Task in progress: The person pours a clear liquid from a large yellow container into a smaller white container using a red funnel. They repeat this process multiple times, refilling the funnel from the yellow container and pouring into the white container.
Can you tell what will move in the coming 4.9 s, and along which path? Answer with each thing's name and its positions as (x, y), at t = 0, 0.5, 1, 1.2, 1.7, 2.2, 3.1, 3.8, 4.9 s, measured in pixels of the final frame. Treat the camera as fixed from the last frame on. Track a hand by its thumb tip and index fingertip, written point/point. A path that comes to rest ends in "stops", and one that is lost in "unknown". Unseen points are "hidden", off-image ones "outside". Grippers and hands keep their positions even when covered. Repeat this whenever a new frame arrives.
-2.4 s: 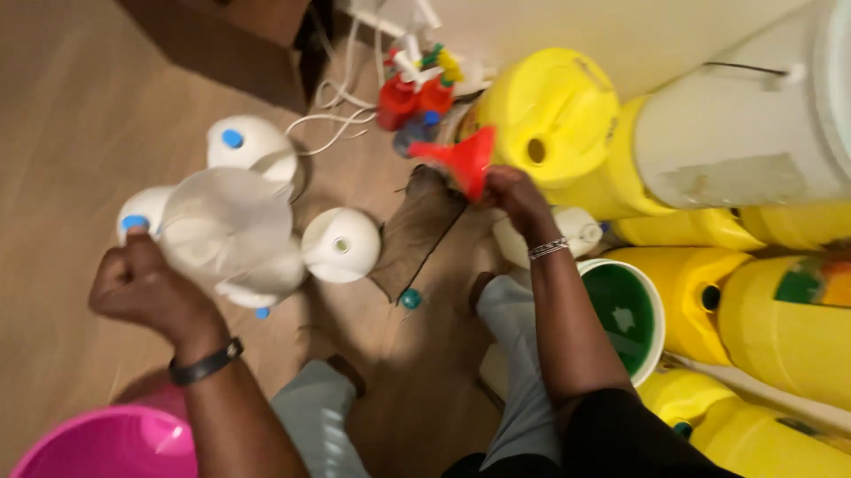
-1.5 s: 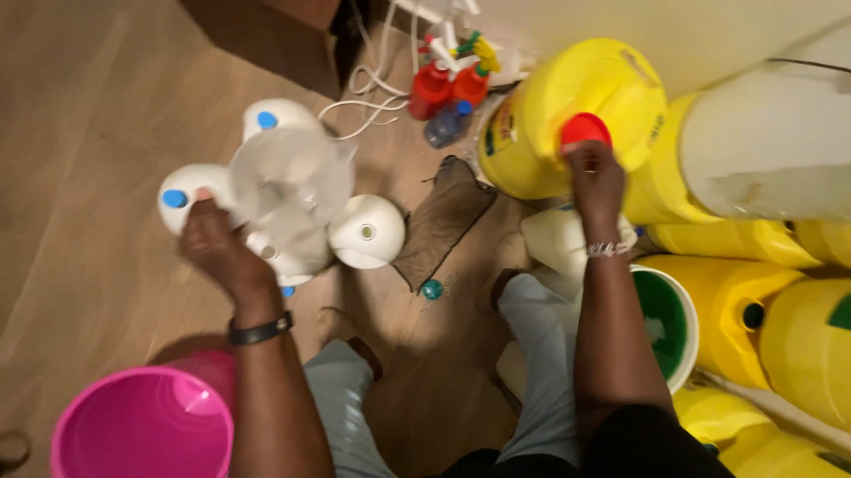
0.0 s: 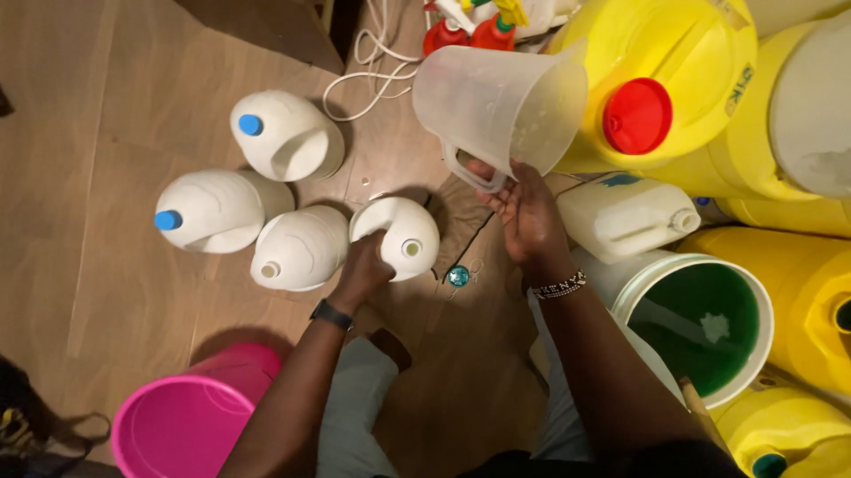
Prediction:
clear plastic measuring jug: (499, 109) (506, 110) (516, 110) (512, 108) (501, 112) (491, 123) (469, 126) (457, 139) (447, 141)
white plastic bottle with handle: (396, 236) (409, 246) (402, 246) (392, 242) (372, 207) (358, 215) stops
blue bottle cap: hidden hidden hidden hidden hidden hidden hidden (285, 311) (332, 222)
left hand: (390, 269)/(393, 240) (399, 285)/(404, 266) (403, 278)/(397, 254) (395, 270)/(388, 247) (364, 251)/(364, 217) (322, 273)/(317, 261) (325, 290)/(316, 289) (288, 325)/(286, 309) (333, 221)/(343, 218)
right hand: (519, 158)/(494, 156) (518, 156)/(499, 158) (523, 150)/(499, 151) (521, 149)/(496, 148) (509, 157)/(491, 160) (500, 165)/(491, 173) (484, 168)/(468, 171) (486, 209)/(474, 179) (475, 188)/(458, 197)

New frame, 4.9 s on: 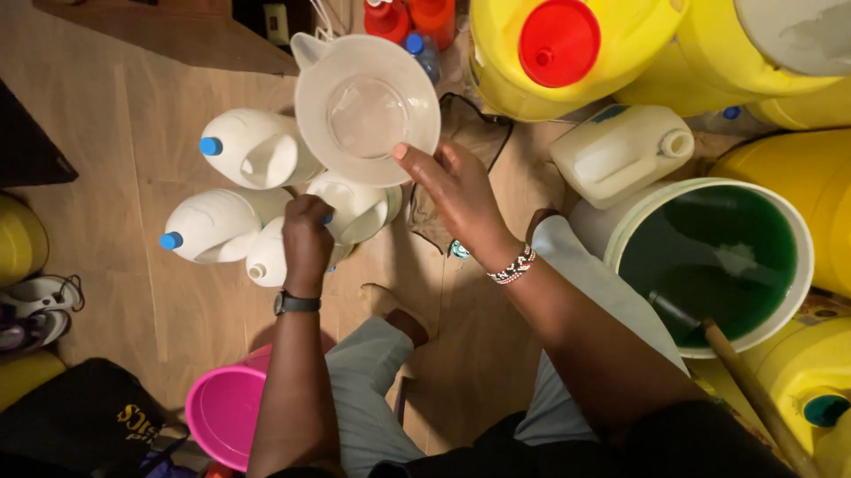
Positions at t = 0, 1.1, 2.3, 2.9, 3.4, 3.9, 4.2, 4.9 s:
clear plastic measuring jug: (367, 110) (376, 103) (381, 111) (385, 116) (381, 115) (387, 113) stops
white plastic bottle with handle: (270, 255) (270, 255) (270, 255) (270, 255) (270, 255) (270, 255) (290, 258) (291, 256)
blue bottle cap: (327, 219) (313, 217) (314, 225) (323, 231) (314, 229) (305, 231) stops
left hand: (325, 218)/(333, 214) (337, 217)/(312, 217) (339, 217)/(322, 219) (342, 227)/(334, 223) (340, 225)/(327, 221) (328, 253)/(311, 231) (258, 272)/(234, 277) (268, 278)/(251, 282)

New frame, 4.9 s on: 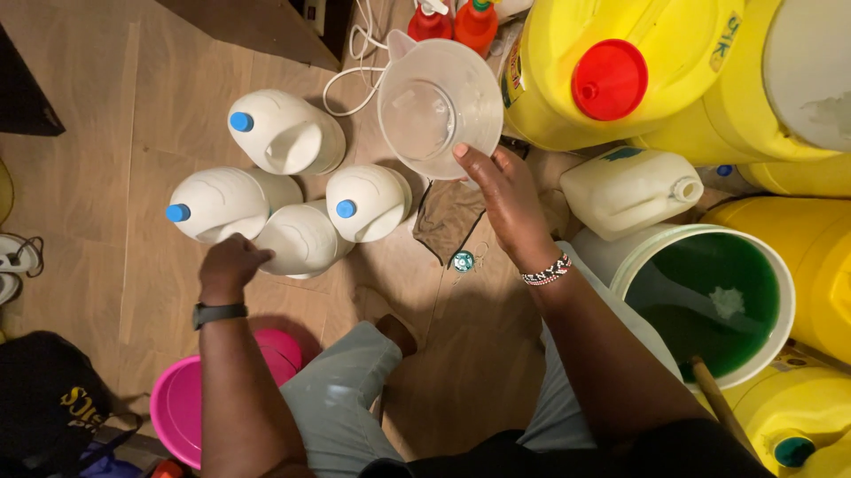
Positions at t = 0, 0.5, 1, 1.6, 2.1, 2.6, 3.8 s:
clear plastic measuring jug: (439, 109) (437, 104) (438, 103) (439, 103) (435, 98) (444, 96) (448, 79)
white plastic bottle with handle: (368, 202) (368, 202) (368, 202) (368, 202) (370, 198) (299, 269) (209, 296)
white plastic bottle with handle: (300, 239) (337, 275) (451, 240) (458, 214) (458, 214) (458, 214) (464, 207)
blue bottle cap: (346, 208) (346, 208) (346, 208) (346, 208) (346, 209) (277, 258) (153, 328)
left hand: (270, 258)/(253, 261) (319, 300)/(303, 292) (431, 272)/(422, 244) (379, 229)/(362, 224) (373, 234)/(365, 218) (288, 298)/(279, 285) (445, 226)/(440, 192)
right hand: (451, 141)/(451, 164) (448, 140)/(452, 163) (450, 143)/(452, 168) (461, 149)/(458, 164) (454, 135)/(456, 159) (457, 136)/(461, 158) (453, 119)/(460, 149)

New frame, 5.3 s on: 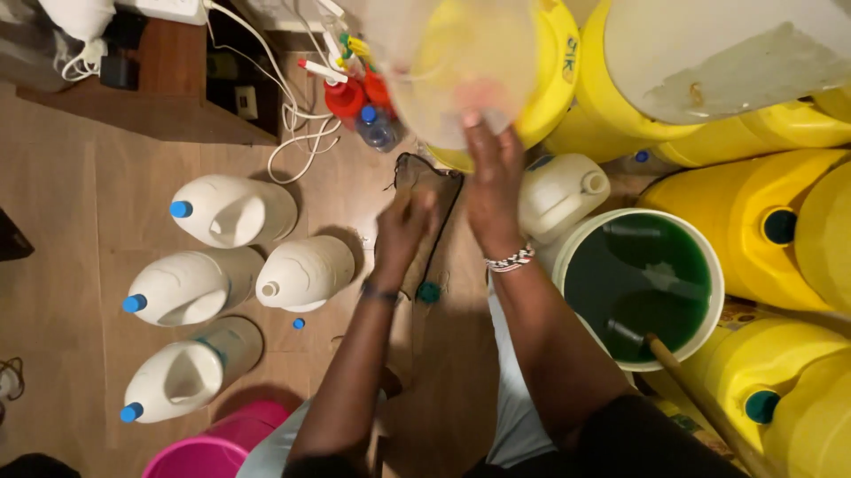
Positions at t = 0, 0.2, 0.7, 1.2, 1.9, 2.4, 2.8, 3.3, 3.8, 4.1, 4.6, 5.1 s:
red funnel: (481, 104) (479, 124) (335, 220) (245, 301) (289, 305) stops
clear plastic measuring jug: (452, 66) (524, 52) (511, 64) (391, 108) (316, 168) (346, 186) (311, 182) (331, 194) (347, 216) (357, 230) (356, 275) (392, 301)
large yellow jerrycan: (512, 86) (512, 86) (512, 86) (512, 86) (512, 86) (512, 86) (486, 67) (459, 82) (460, 85) (462, 80) (488, 74) (480, 121)
left hand: (433, 195)/(429, 215) (466, 118)/(453, 126) (307, 242)/(304, 244) (213, 328)/(215, 325) (350, 244)/(338, 227) (339, 222)/(365, 226) (323, 224)/(338, 237) (325, 234)/(329, 258) (335, 252)/(334, 274) (344, 261)/(335, 283) (348, 280)/(337, 280) (358, 272)/(374, 280)
right hand: (475, 125)/(469, 129) (528, 102)/(518, 106) (510, 106)/(508, 138) (417, 140)/(420, 141) (340, 190)/(352, 208) (397, 233)/(384, 223) (521, 50)/(522, 17) (470, 64)/(475, 41) (453, 55)/(471, 28) (463, 45)/(469, 22) (518, 62)/(533, 56) (506, 144)/(506, 135)

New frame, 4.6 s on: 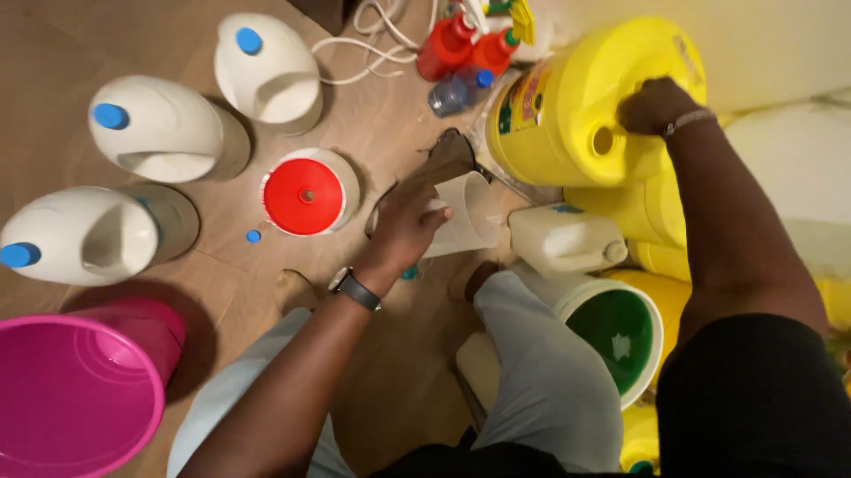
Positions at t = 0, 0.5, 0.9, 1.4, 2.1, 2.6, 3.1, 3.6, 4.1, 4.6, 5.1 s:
clear plastic measuring jug: (459, 215) (454, 256) (467, 271) (466, 274) (434, 267) (426, 270) (414, 275) (402, 273) stops
large yellow jerrycan: (596, 106) (581, 142) (575, 165) (561, 182) (527, 200) (518, 200) (498, 196) (480, 190) (472, 185) stops
left hand: (446, 214)/(434, 208) (443, 210)/(439, 225) (447, 235)/(435, 253) (450, 238)/(444, 254) (416, 222)/(416, 235) (394, 230)/(398, 252) (381, 242)/(383, 257) stops
right hand: (629, 116)/(639, 119) (588, 175)/(591, 167) (560, 195)/(569, 192) (531, 212)/(540, 210) (492, 221)/(503, 228) (477, 233)/(491, 236) (454, 240)/(462, 243) (430, 250)/(438, 249) (425, 244)/(434, 243) stops

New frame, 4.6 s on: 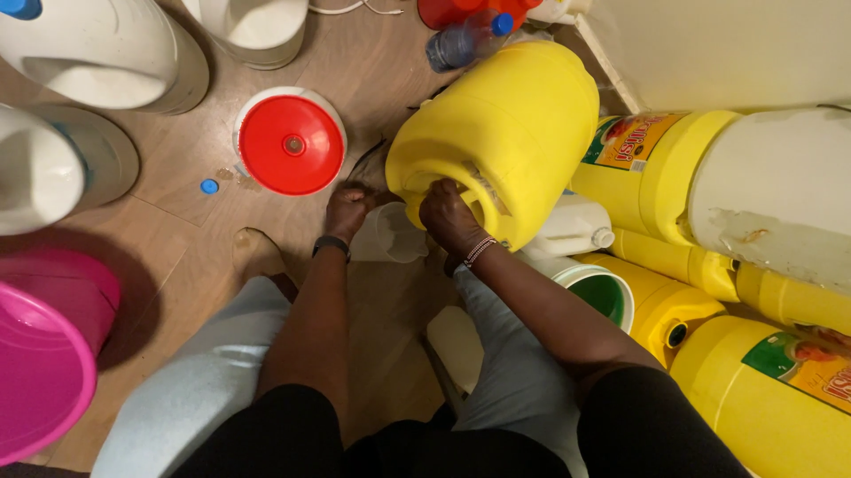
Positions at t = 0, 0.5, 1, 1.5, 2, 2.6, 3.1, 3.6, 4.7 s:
clear plastic measuring jug: (390, 234) (390, 234) (391, 235) (391, 236) (391, 238) (395, 238) (435, 227) (469, 195) (186, 100)
large yellow jerrycan: (495, 143) (496, 143) (497, 143) (499, 143) (501, 146) (510, 146) (551, 142) (613, 103) (703, 81)
left hand: (371, 202)/(368, 211) (372, 200)/(369, 208) (371, 201)/(369, 208) (371, 202)/(368, 210) (372, 204)/(368, 212) (376, 204)/(372, 210) (414, 191)/(400, 198) (435, 156)/(429, 168) outside
right hand: (431, 204)/(438, 205) (435, 204)/(441, 205) (436, 207)/(441, 206) (437, 207)/(442, 205) (438, 208)/(444, 207) (445, 206)/(451, 208) (508, 181)/(511, 186) (617, 132)/(623, 126) (429, 144)/(426, 95)

